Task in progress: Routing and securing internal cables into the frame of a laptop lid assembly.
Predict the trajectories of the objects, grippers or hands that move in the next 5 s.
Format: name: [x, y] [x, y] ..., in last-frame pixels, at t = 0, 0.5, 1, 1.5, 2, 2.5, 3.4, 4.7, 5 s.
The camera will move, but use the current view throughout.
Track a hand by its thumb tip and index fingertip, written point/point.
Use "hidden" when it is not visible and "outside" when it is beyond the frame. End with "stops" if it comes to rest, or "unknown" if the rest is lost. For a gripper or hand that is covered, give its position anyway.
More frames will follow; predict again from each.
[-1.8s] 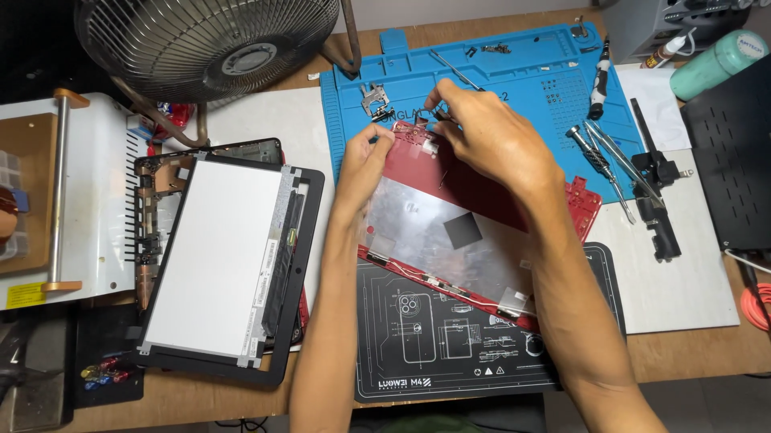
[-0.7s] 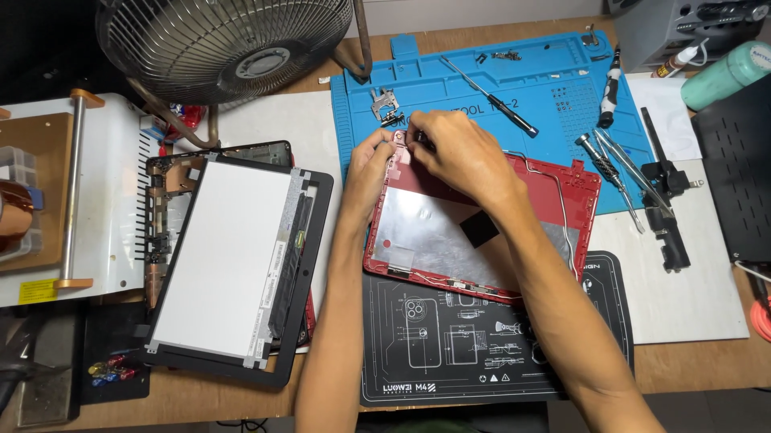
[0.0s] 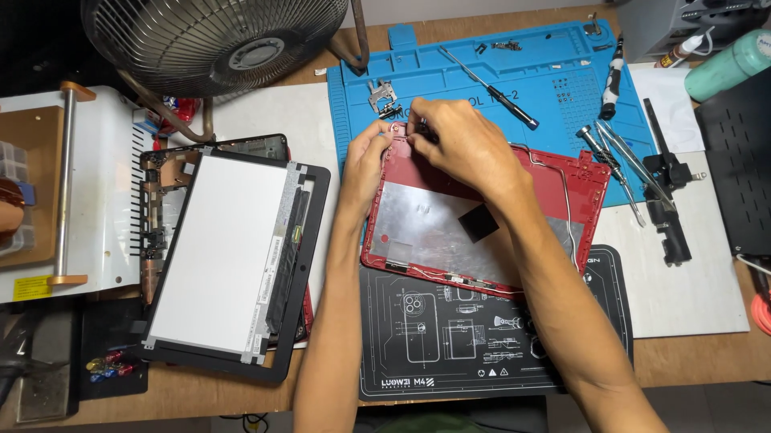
thin display cable with connector: [404, 138] [403, 142] [403, 138] [401, 142] [404, 142] [435, 160] [443, 179] stops
left hand: [388, 137]/[397, 143] [395, 139]/[404, 145] [395, 138]/[400, 143] [395, 140]/[401, 144] [401, 142]/[402, 143] [404, 143]/[408, 140] [402, 146]/[409, 136] [410, 150]/[411, 133] [404, 156]/[408, 139]
right hand: [418, 142]/[412, 130] [416, 151]/[413, 139] [415, 138]/[419, 130] [411, 152]/[415, 146] [416, 151]/[416, 140] [424, 140]/[429, 140] [426, 134]/[430, 130] [421, 150]/[430, 145] [416, 143]/[425, 145]

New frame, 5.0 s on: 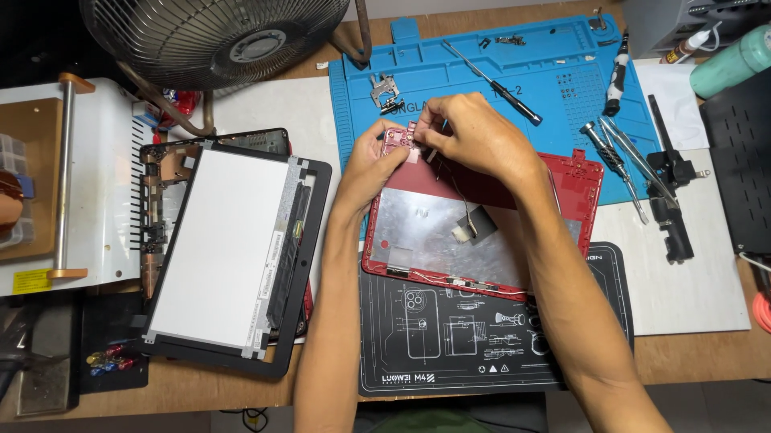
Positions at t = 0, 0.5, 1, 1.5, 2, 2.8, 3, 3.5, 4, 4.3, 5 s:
thin display cable with connector: [452, 176] [449, 176] [448, 179] [447, 178] [444, 178] [443, 180] [443, 182] [444, 182] [443, 181] [442, 176] [424, 147]
left hand: [407, 152]/[411, 134] [410, 148]/[409, 135] [411, 150]/[413, 139] [412, 145]/[410, 141] [412, 144]/[402, 144] [410, 141]/[408, 149] [411, 141]/[401, 153] [411, 142]/[402, 151] [412, 141]/[404, 149] [403, 141]/[403, 142] [403, 143]/[403, 142]
right hand: [420, 139]/[429, 141] [425, 142]/[424, 128] [416, 127]/[419, 126] [421, 124]/[418, 119] [421, 118]/[413, 117] [419, 120]/[413, 116] [419, 123]/[414, 117] [426, 126]/[424, 121] [447, 117]/[446, 118] [435, 164]/[444, 163] [431, 146]/[441, 144]

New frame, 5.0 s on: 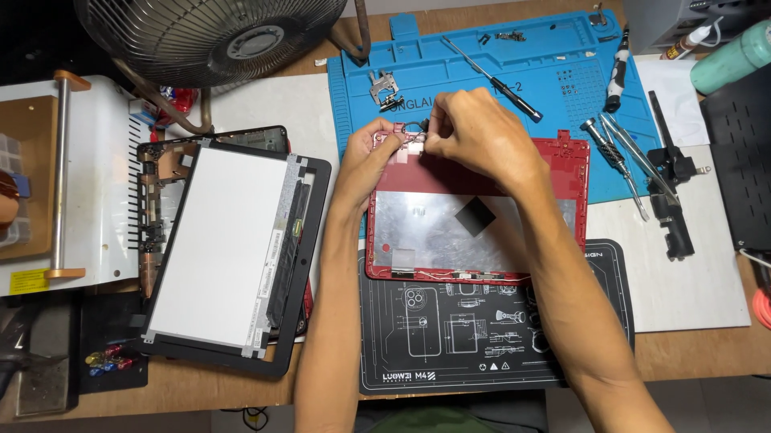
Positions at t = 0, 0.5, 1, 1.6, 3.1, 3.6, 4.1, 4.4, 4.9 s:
thin display cable with connector: [424, 144] [445, 161] [448, 164] [448, 166] [428, 153] [436, 151] [441, 148] stops
left hand: [403, 140]/[403, 139] [409, 144]/[406, 139] [409, 137]/[400, 142] [409, 138]/[400, 140] [408, 145]/[398, 142] [411, 152]/[388, 144] [423, 156]/[433, 157] stops
right hand: [431, 143]/[441, 141] [438, 130]/[436, 121] [434, 114]/[427, 108] [457, 103]/[465, 95] [440, 155]/[433, 152] [453, 152]/[448, 152] [456, 149]/[456, 148] [460, 154]/[454, 151] [463, 151]/[462, 150]

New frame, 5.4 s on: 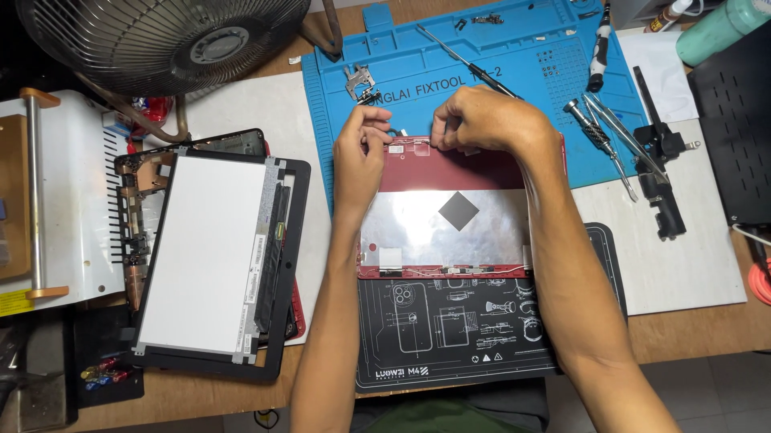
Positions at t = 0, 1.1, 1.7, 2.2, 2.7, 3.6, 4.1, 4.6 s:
red laptop lid: [460, 203] [460, 202] [458, 202] [460, 201] [453, 215] [453, 214] [451, 200] [446, 142]
thin display cable with connector: [426, 141] [447, 137] [446, 136] [455, 136] [447, 147] [430, 136] [421, 131] [463, 54]
left hand: [372, 134]/[389, 119] [424, 152]/[441, 145] [425, 155]/[438, 152] [426, 159]/[439, 149] [434, 156]/[422, 149] [417, 153]/[416, 149] [356, 120]/[367, 116] [273, 103]/[349, 84]
right hand: [449, 150]/[441, 144] [461, 134]/[461, 138] [453, 145]/[467, 141] [469, 139]/[473, 143] [460, 153]/[468, 148] [425, 157]/[438, 156] [429, 138]/[430, 147] [477, 71]/[475, 78]

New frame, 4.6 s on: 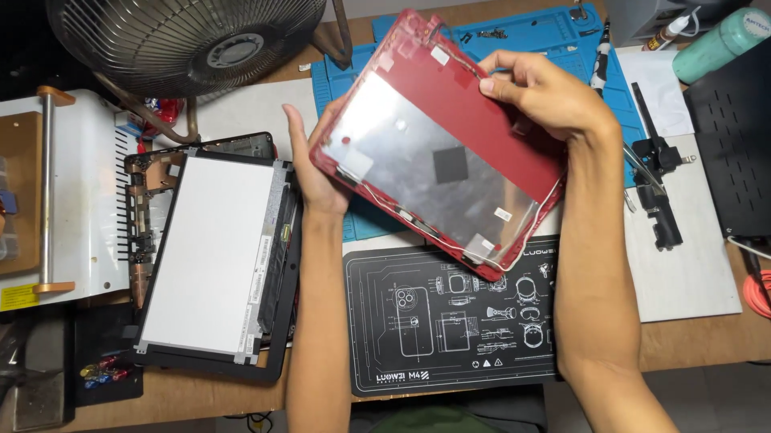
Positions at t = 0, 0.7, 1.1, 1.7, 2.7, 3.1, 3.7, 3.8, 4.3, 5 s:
red laptop lid: [451, 149] [448, 116] [442, 158] [449, 186] [455, 182] [450, 172] [451, 198] [450, 198] [452, 189] [448, 152]
long black-handled screwdriver: [466, 72] [466, 72] [466, 72] [466, 72] [466, 72] [466, 72] [466, 72] [465, 80] [481, 54] [418, 80]
thin display cable with connector: [469, 65] [524, 98] [517, 170] [518, 209] [521, 201] [522, 188] [512, 225] [512, 225] [514, 213] [512, 153]
left hand: [286, 106]/[359, 91] [386, 140]/[381, 97] [379, 140]/[388, 111] [397, 145]/[407, 123] [400, 146]/[409, 131] [391, 141]/[397, 121] [403, 157]/[414, 140] [403, 159]/[414, 141] [401, 152]/[410, 134] [392, 140]/[393, 117]
right hand: [482, 82]/[480, 89] [504, 67]/[501, 57] [529, 63]/[535, 53] [510, 76]/[510, 67] [532, 55]/[530, 51] [537, 51]/[531, 54] [508, 95]/[498, 95] [506, 95]/[497, 99] [522, 77]/[510, 77] [488, 89]/[475, 82]

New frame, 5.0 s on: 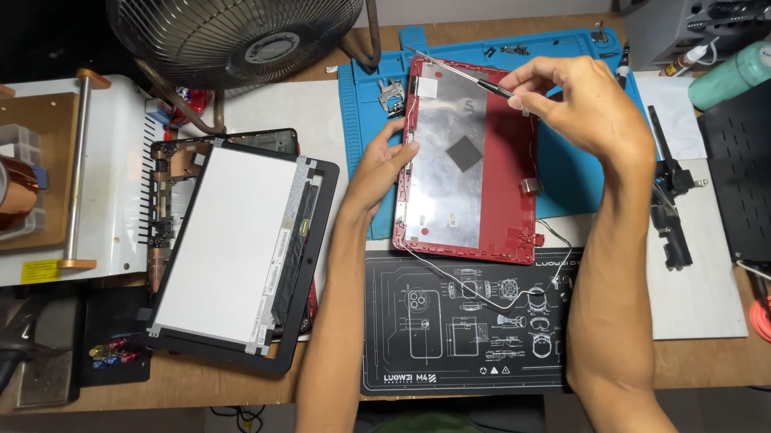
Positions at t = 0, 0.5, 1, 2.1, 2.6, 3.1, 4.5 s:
red laptop lid: [471, 159] [463, 158] [462, 155] [484, 165] [493, 171] stops
long black-handled screwdriver: [478, 82] [365, 125] [296, 161] [316, 159] stops
thin display cable with connector: [535, 164] [530, 163] [525, 163] [547, 169] [555, 171] stops
left hand: [419, 144]/[419, 122] [417, 151]/[407, 122] [419, 162]/[424, 150] [426, 178]/[431, 146] [432, 193]/[440, 158] [432, 199]/[440, 160] [437, 200]/[442, 158]
right hand: [518, 100]/[505, 93] [416, 115]/[398, 112] [339, 123]/[324, 137] [455, 197]/[452, 193] [448, 205]/[447, 203] [441, 206]/[448, 209] [440, 220]/[450, 217]

